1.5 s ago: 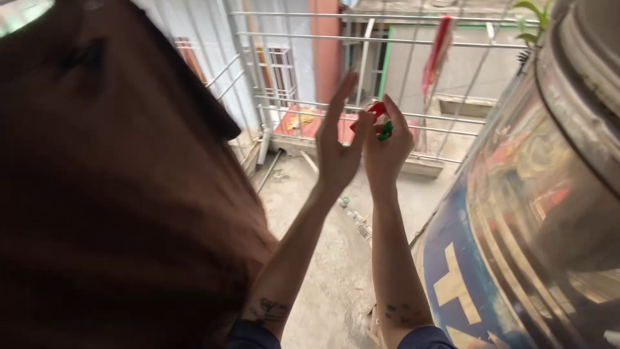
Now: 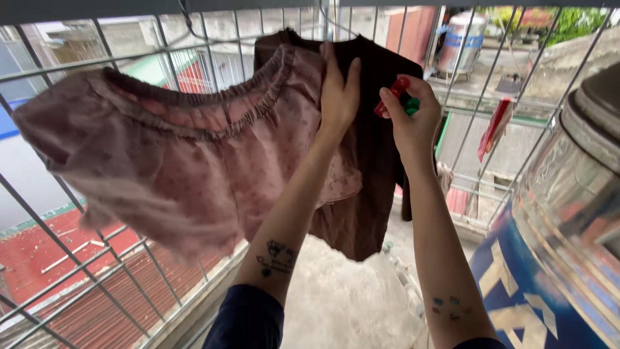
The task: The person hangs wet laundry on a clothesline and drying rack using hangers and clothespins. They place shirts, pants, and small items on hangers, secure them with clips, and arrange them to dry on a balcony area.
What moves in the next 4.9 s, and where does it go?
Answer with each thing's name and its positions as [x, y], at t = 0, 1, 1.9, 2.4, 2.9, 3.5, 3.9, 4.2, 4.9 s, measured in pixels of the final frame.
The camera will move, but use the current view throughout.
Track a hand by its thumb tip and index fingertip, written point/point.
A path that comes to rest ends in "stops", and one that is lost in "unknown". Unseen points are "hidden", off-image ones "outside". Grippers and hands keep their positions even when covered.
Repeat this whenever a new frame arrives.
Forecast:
red clothespin: [391, 96] outside outside outside outside hidden hidden hidden hidden
green clothespin: [412, 106] outside outside [355, 10] [373, 51] [405, 148] outside outside hidden
left hand: [354, 60]/[325, 38] [327, 49]/[334, 54] [329, 49]/[332, 48] [335, 55]/[333, 45] [363, 67]/[351, 36] [388, 150]/[391, 117] outside outside unknown
right hand: [385, 88]/[396, 80] outside outside [328, 11]/outside [362, 44]/[374, 23] [393, 139]/[396, 122] outside outside unknown

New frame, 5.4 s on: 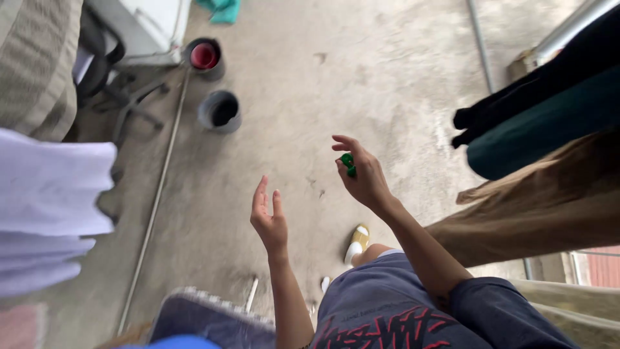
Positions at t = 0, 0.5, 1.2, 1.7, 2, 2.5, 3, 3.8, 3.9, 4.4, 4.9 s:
green clothespin: [348, 165] [369, 107] [403, 97] [347, 6] outside outside outside outside outside outside outside
left hand: [277, 193]/[267, 179] [315, 135]/[318, 123] [345, 82]/[355, 76] [293, 7]/outside outside outside outside outside outside outside outside
right hand: [341, 164]/[334, 138] [362, 103]/[365, 77] [401, 85]/[417, 74] [340, 0]/outside outside outside outside outside outside outside outside

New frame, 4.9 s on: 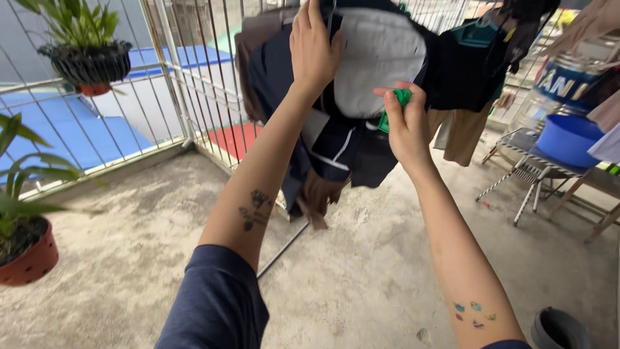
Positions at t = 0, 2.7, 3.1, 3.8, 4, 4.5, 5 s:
left hand: [339, 30]/outside [441, 119]/[451, 91] outside outside outside unknown

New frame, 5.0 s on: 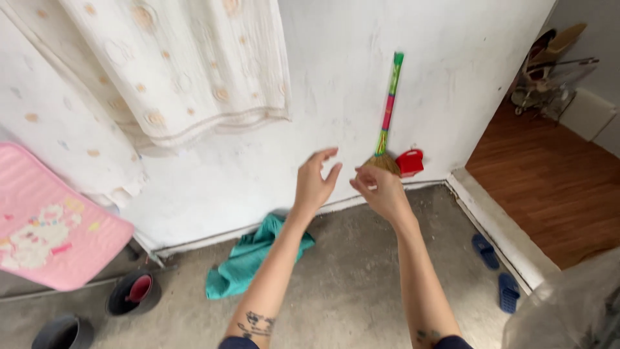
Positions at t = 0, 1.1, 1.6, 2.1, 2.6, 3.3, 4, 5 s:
left hand: [342, 162]/[339, 147] outside outside outside outside outside outside unknown
right hand: [353, 180]/[358, 169] outside outside outside outside outside outside outside

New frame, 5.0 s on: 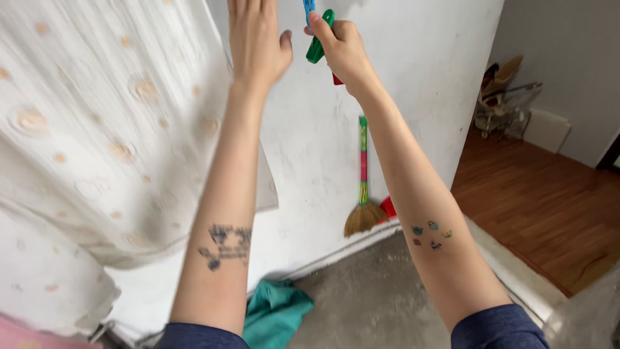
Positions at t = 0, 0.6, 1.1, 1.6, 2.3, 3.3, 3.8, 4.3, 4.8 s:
red clothespin: [337, 78] hidden hidden outside outside hidden hidden hidden hidden
green clothespin: [320, 37] [307, 301] outside outside outside hidden hidden hidden hidden
blue clothespin: [309, 11] [300, 280] outside outside outside hidden hidden hidden hidden
right hand: [312, 13]/[327, 50] [308, 287]/[306, 299] outside outside unknown

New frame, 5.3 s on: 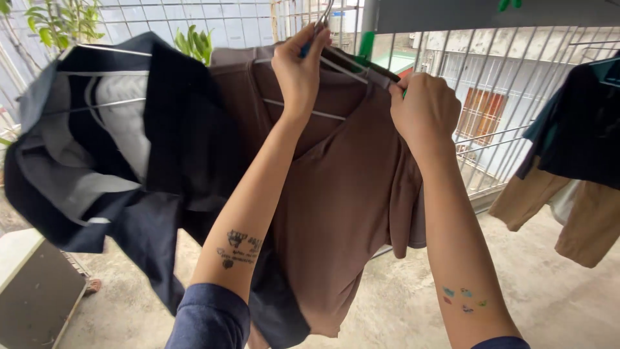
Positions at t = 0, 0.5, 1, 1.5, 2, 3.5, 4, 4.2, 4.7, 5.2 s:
green clothespin: [467, 112] [596, 176] outside outside hidden outside outside outside outside outside
blue clothespin: [305, 48] [424, 87] [508, 114] hidden hidden hidden hidden hidden [489, 24] hidden
brown V-neck T-shirt on a hanger: [334, 189] [483, 284] [552, 236] [540, 138] [520, 110] [523, 104] [501, 113] [518, 113] [583, 73] [583, 73]
grey-mauve crew-neck T-shirt on a hanger: [417, 208] [578, 167] [612, 134] [599, 86] [548, 95] [593, 76] stops
green clothespin: [510, 4] [510, 4] [510, 4] [510, 4] [510, 4] [510, 4] [510, 4] [510, 4] outside [522, 3]
left hand: [324, 29]/[330, 38] [497, 121]/[491, 117] [535, 102]/[526, 106] [523, 17]/[518, 34] [499, 11]/[499, 20] [479, 27]/[473, 42] [452, 47]/[465, 49] [478, 29]/[472, 43] [499, 15]/[500, 5] [503, 29]/[509, 12]
right hand: [395, 86]/[398, 91] [575, 162]/[580, 163] outside outside [598, 46]/[598, 55] outside/[558, 11] unknown

